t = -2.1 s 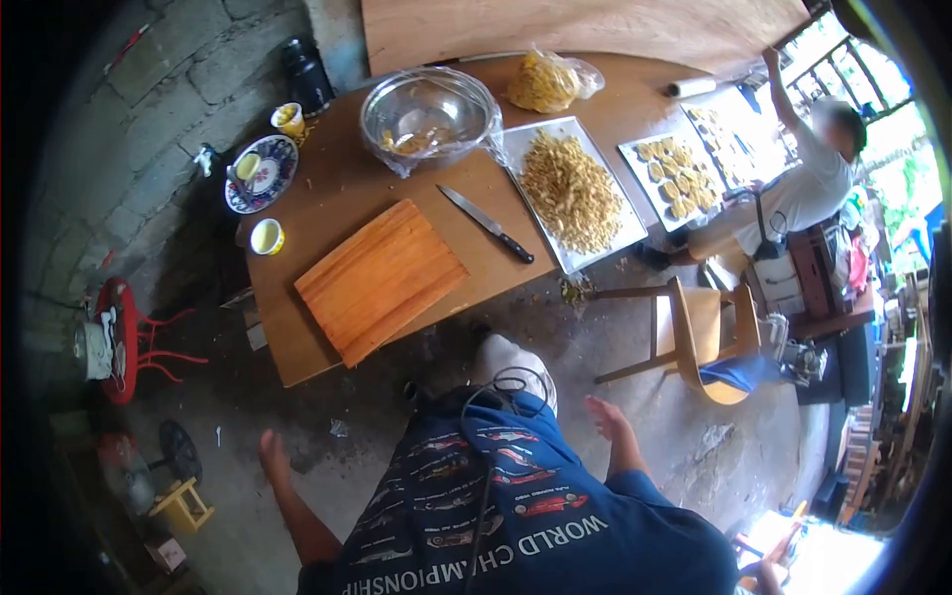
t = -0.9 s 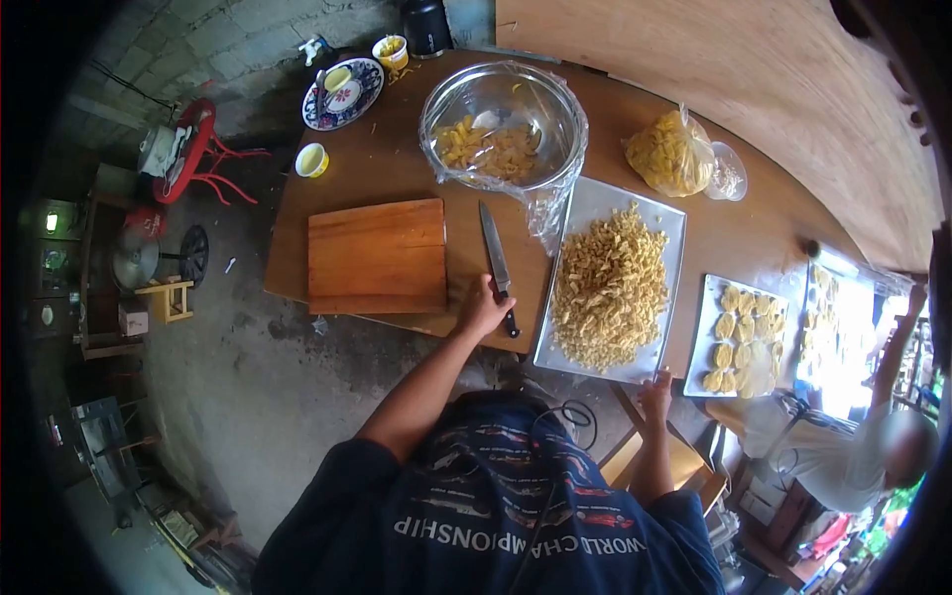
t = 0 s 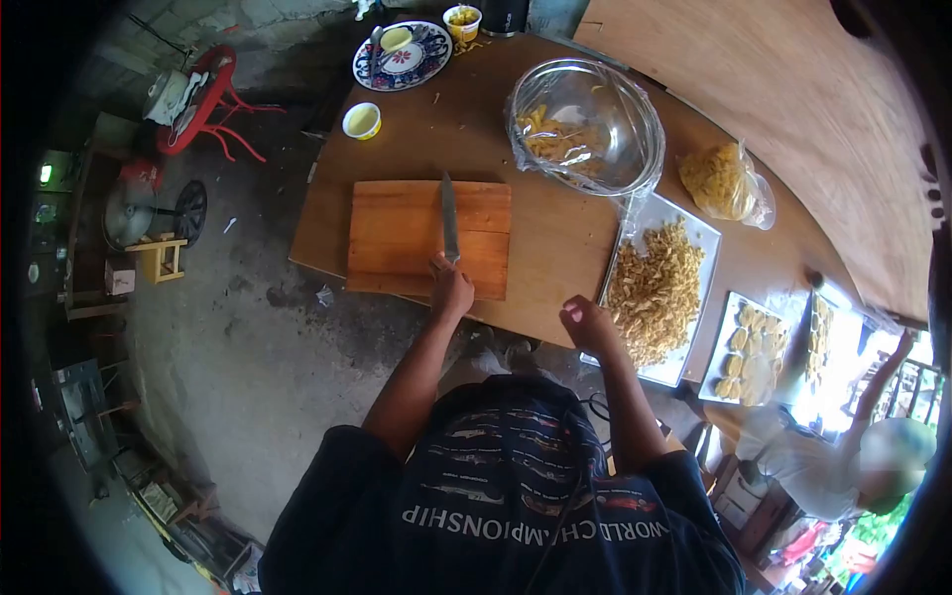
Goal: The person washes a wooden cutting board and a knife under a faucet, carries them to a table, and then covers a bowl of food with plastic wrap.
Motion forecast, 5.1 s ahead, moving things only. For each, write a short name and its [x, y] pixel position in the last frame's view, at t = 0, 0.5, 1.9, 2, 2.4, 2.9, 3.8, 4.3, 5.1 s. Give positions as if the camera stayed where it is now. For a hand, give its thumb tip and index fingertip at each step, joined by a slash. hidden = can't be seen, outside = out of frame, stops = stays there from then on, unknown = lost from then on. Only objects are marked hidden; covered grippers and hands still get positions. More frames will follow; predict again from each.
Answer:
black-handled kitchen knife: [451, 238] [565, 264] stops
wooden cutting board: [428, 239] [430, 236] [536, 247] stops
sheet of clear plastic wrap: [589, 134] [589, 134] [589, 134] [589, 134] [591, 137] [592, 137] [588, 137] [580, 141] [570, 139]
left hand: [462, 270]/[444, 254] [363, 249]/[348, 241] [506, 245]/[501, 229] [534, 221]/[527, 213] [584, 174]/[580, 190] [590, 184]/[587, 192] [564, 201]/[562, 206] [511, 176]/[513, 175] [499, 153]/[499, 166]
right hand: [566, 313]/[571, 309] [497, 283]/[514, 260] [643, 326]/[643, 319] [661, 300]/[661, 293] [632, 229]/[635, 227] [649, 234]/[645, 235] [636, 234]/[635, 232] [680, 181]/[674, 183] [671, 136]/[665, 141]

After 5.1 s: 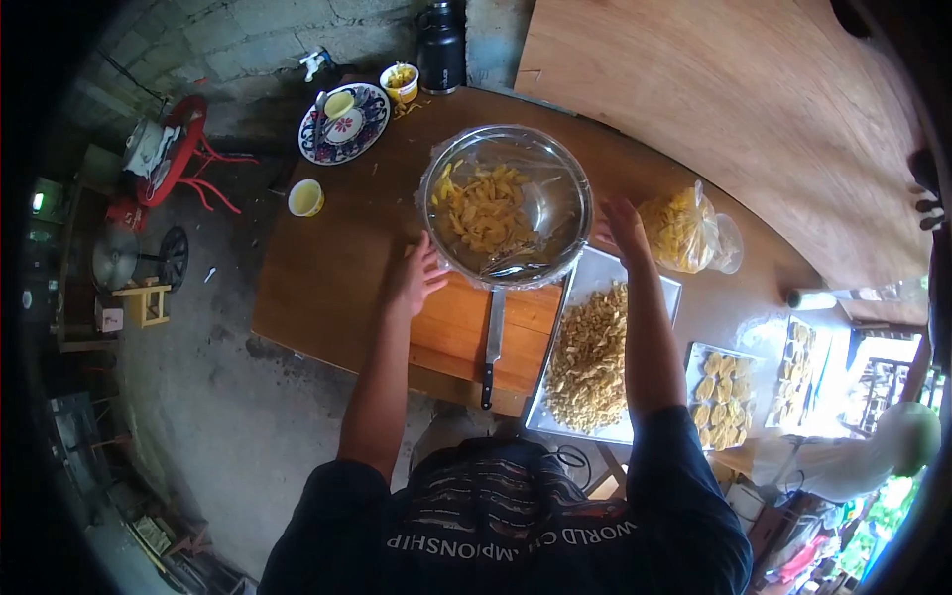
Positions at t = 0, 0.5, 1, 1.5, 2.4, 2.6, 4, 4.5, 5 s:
steel bowl of yellow food: [507, 205] [506, 207] [513, 210] [517, 218] [545, 224] [541, 221] [552, 223] [553, 219] [556, 216]
sheet of clear plastic wrap: [506, 207] [506, 210] [513, 211] [517, 218] [546, 222] [542, 221] [553, 224] [555, 219] [558, 216]
left hand: [420, 239]/[426, 248] [417, 210]/[418, 215] [439, 172]/[437, 172] [465, 147]/[456, 156] [468, 183]/[465, 184] [464, 176]/[460, 186] [470, 246]/[474, 244] [466, 231]/[469, 234] [476, 212]/[477, 214]
right hand: [606, 200]/[600, 204] [586, 232]/[585, 237] [567, 269]/[577, 291] [541, 138]/[543, 139] [619, 183]/[611, 191] [619, 192]/[608, 200] [588, 297]/[589, 297] [590, 299]/[587, 300] [576, 293]/[572, 297]

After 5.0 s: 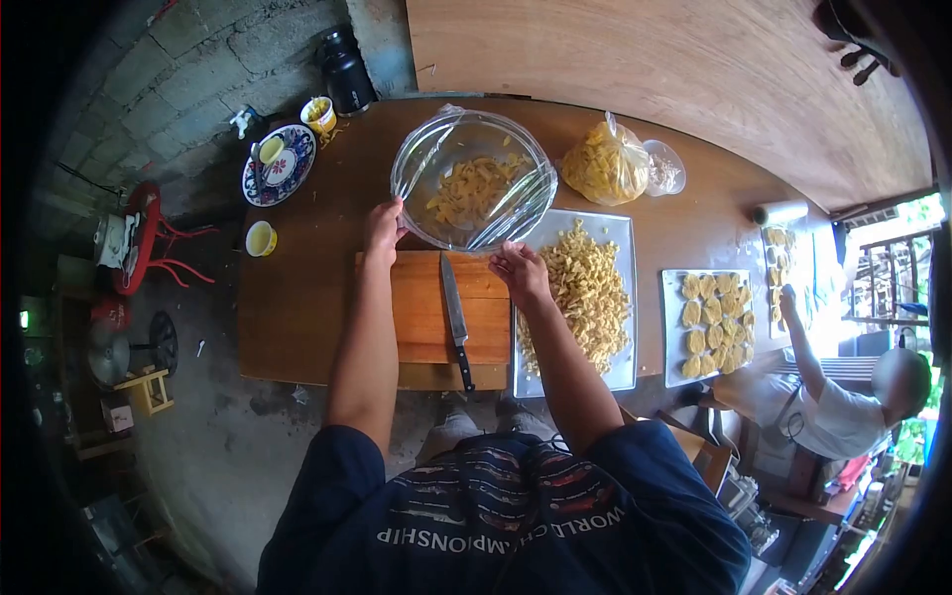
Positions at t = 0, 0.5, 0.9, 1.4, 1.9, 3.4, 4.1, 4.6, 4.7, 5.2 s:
steel bowl of yellow food: [473, 181] [470, 179] [462, 181] [450, 180] [446, 174] [444, 169] [454, 177] [458, 180] [458, 179] [449, 185]
sheet of clear plastic wrap: [473, 180] [470, 177] [462, 178] [450, 178] [446, 174] [444, 169] [454, 177] [458, 180] [458, 179] [449, 185]
left hand: [400, 200]/[402, 202] [461, 245]/[466, 251] [416, 234]/[420, 236] [476, 247]/[484, 250] [454, 244]/[458, 245] [449, 228]/[457, 233] [455, 235]/[469, 256] [439, 237]/[447, 252] [441, 237]/[448, 252] [456, 255]/[464, 261]
right hand: [508, 243]/[507, 248] [499, 241]/[499, 251] [550, 227]/[546, 230] [492, 239]/[491, 242] [497, 231]/[494, 231] [471, 223]/[466, 224] [507, 223]/[503, 227] [502, 243]/[498, 244] [509, 236]/[505, 239] [484, 248]/[479, 255]

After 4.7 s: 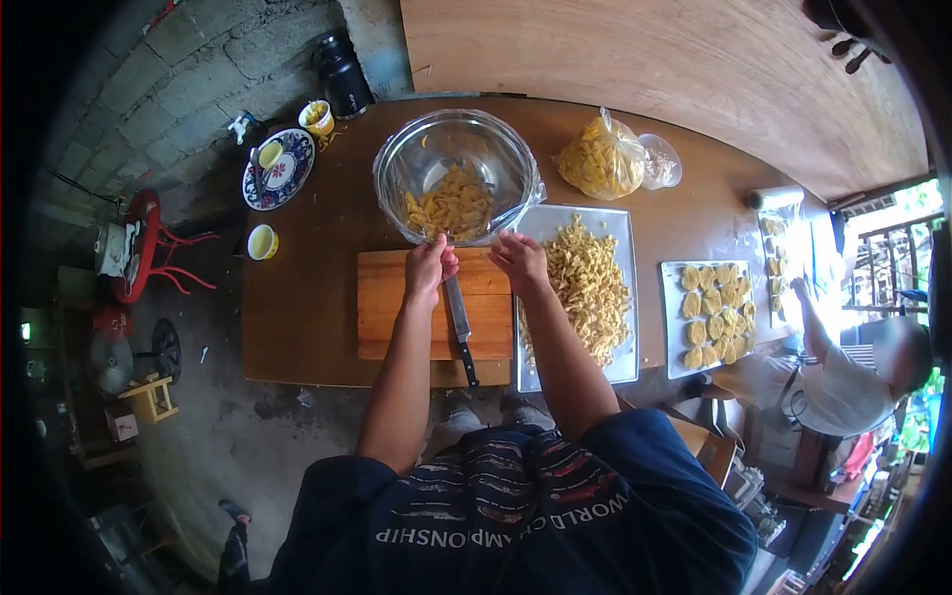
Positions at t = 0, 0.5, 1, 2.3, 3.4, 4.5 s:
left hand: [442, 234]/[449, 249] [457, 251]/[465, 257] [467, 251]/[474, 253] [444, 253]/[448, 253] [444, 254]/[448, 257] [380, 204]/[364, 203]
right hand: [508, 231]/[505, 234] [484, 244]/[479, 250] [517, 223]/[511, 219] [486, 244]/[486, 245] [495, 244]/[495, 249] [507, 247]/[510, 254]

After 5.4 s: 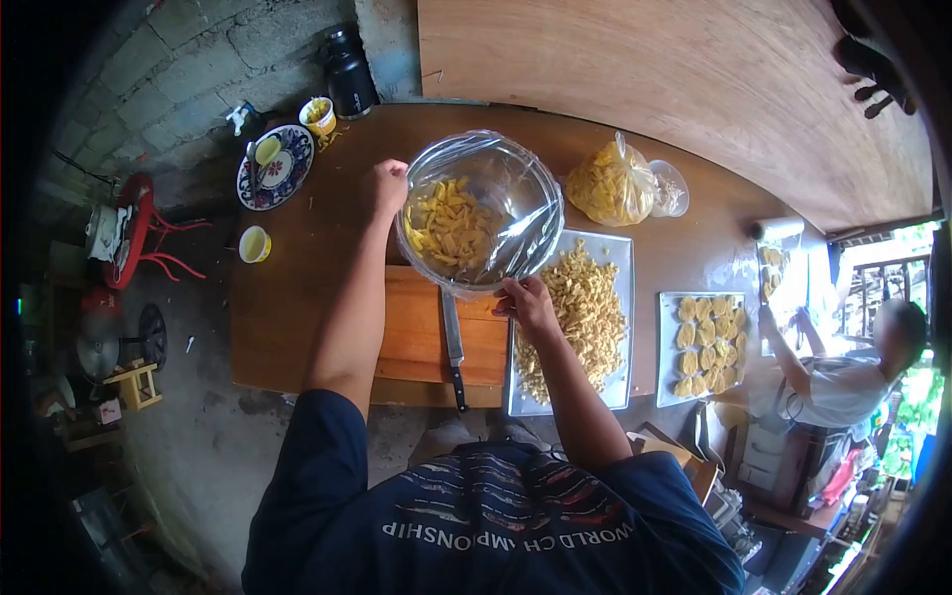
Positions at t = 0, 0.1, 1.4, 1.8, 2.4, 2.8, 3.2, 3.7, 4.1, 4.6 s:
steel bowl of yellow food: [480, 211] [480, 210] [486, 215] [486, 215] [480, 234] [475, 214] [466, 219] stops
sheet of clear plastic wrap: [480, 211] [480, 210] [486, 216] [485, 217] [481, 236] [476, 217] [467, 223] stops
left hand: [404, 164]/[403, 168] [414, 157]/[409, 162] [481, 133]/[476, 134] [478, 132]/[464, 139] [457, 164]/[443, 175] [435, 133]/[421, 144] [423, 146]/[410, 159] [422, 146]/[409, 164] stops
right hand: [509, 279]/[506, 286] [507, 281]/[505, 288] [537, 154]/[535, 152] [552, 176]/[555, 179] [559, 183]/[558, 185] [538, 171]/[539, 172] [527, 166]/[531, 172] [527, 165]/[537, 177] [527, 166]/[534, 173] [534, 172]/[538, 177]

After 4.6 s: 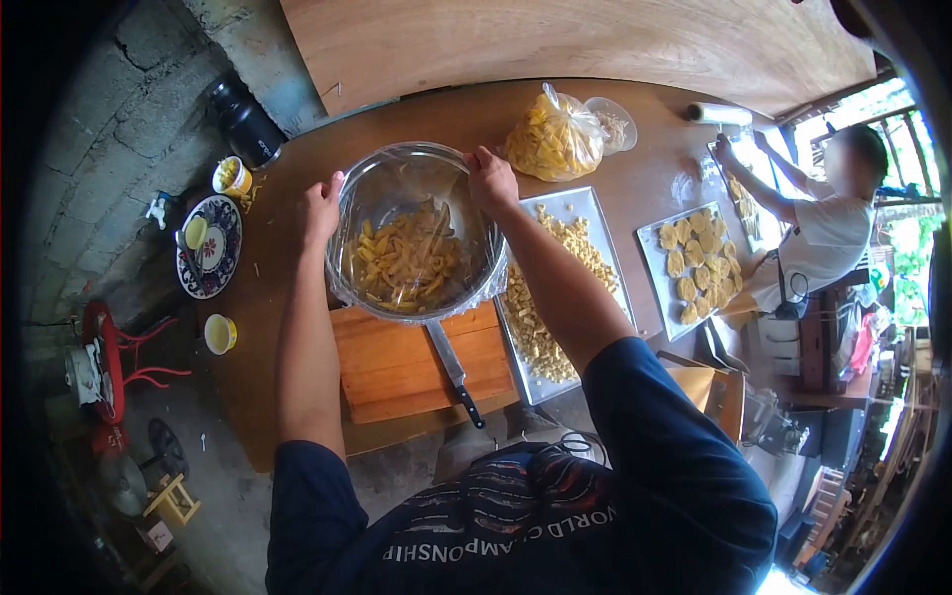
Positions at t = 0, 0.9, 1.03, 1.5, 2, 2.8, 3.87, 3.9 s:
steel bowl of yellow food: [415, 231] [409, 233] [410, 234] [411, 241] [415, 238] [422, 212] [415, 218] [415, 218]
sheet of clear plastic wrap: [416, 234] [411, 235] [411, 235] [411, 241] [417, 239] [423, 214] [415, 221] [416, 222]
left hand: [340, 174]/[330, 197] [328, 280]/[339, 281] [324, 285]/[335, 282] [340, 288]/[344, 284] [353, 293]/[355, 290] [375, 276]/[370, 280] [377, 279]/[383, 290] [377, 278]/[383, 290]
right hand: [469, 156]/[475, 159] [504, 237]/[497, 247] [504, 250]/[494, 261] [495, 281]/[484, 285] [502, 279]/[501, 276] [486, 239]/[488, 237] [490, 247]/[491, 242] [490, 246]/[491, 242]

